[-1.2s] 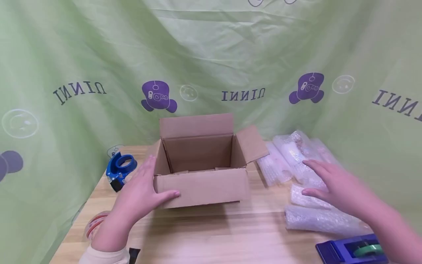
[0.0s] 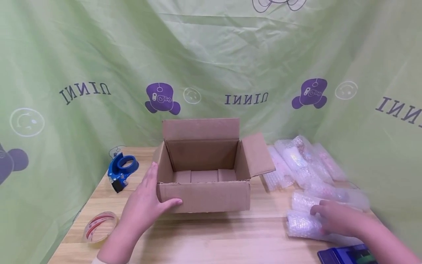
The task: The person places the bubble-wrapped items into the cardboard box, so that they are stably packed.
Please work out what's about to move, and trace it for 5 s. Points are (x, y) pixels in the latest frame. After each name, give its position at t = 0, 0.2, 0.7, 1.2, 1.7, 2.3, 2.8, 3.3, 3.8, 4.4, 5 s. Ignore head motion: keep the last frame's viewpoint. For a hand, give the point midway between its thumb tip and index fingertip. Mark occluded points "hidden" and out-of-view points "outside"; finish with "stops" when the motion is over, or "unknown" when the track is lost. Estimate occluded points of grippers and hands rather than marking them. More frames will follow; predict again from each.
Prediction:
thick bubble-wrapped roll: (323, 228) (323, 228) (320, 204) (313, 152) (286, 126) (249, 117) (224, 120) (206, 129) (199, 143) (201, 154) (208, 173)
right hand: (319, 227) (318, 228) (316, 202) (321, 154) (295, 126) (259, 116) (232, 120) (212, 128) (204, 141) (206, 151) (212, 144)

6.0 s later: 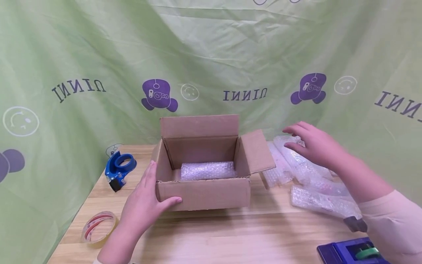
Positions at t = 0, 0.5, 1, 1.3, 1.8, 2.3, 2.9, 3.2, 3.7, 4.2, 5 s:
whitish bubble-wrapped packet: (325, 203) (325, 203) (325, 203) (326, 203) (325, 202) (325, 201) (321, 186) (316, 168) (305, 141) (284, 127) (232, 122)
right hand: (286, 139) (307, 161) (315, 187) (320, 199) (322, 202) (322, 201) (321, 184) (321, 170) (316, 147) (295, 134) (245, 129)

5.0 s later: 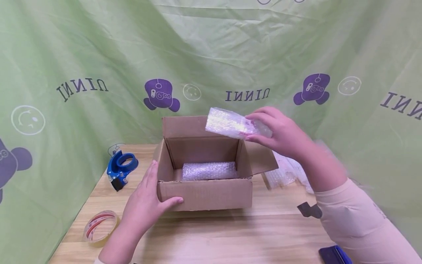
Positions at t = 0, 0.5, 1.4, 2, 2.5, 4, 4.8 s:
whitish bubble-wrapped packet: (238, 125) (210, 137) (204, 161) (206, 169) hidden hidden hidden
right hand: (248, 130) (220, 140) (208, 164) (209, 169) (208, 165) (294, 137) (328, 172)

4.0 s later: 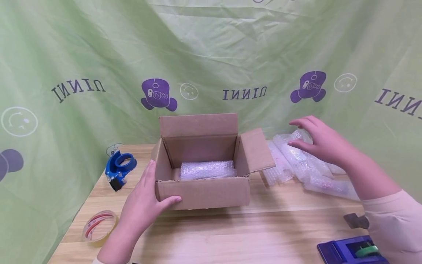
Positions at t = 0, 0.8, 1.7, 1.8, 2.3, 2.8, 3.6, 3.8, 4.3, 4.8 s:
bubble-wrapped pink patterned item: (336, 188) (336, 188) (335, 187) (335, 187) (336, 191) (338, 186) (317, 159) (312, 149) (288, 131) (258, 126)
right hand: (291, 134) (325, 169) (337, 186) (338, 187) (339, 191) (342, 183) (327, 160) (321, 154) (299, 137) (271, 131)

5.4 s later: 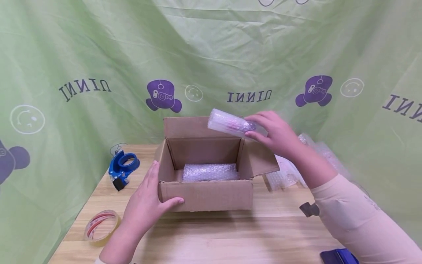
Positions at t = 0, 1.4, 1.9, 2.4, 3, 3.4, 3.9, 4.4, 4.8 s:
bubble-wrapped pink patterned item: (236, 125) (210, 149) (211, 154) (213, 172) stops
right hand: (246, 128) (213, 148) (214, 153) (215, 153) (224, 135) (259, 114) (274, 136) (277, 158) (274, 169)

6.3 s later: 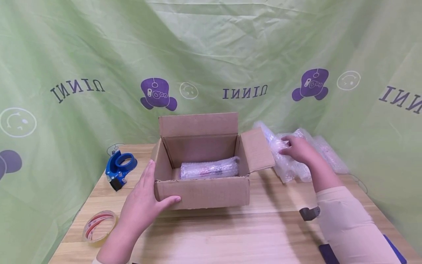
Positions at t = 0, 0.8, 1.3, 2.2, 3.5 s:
long bubble-wrapped blue item: (276, 148) (276, 125) (265, 115) (218, 145) (209, 179)
right hand: (281, 145) (287, 126) (279, 116) (232, 142) (221, 177)

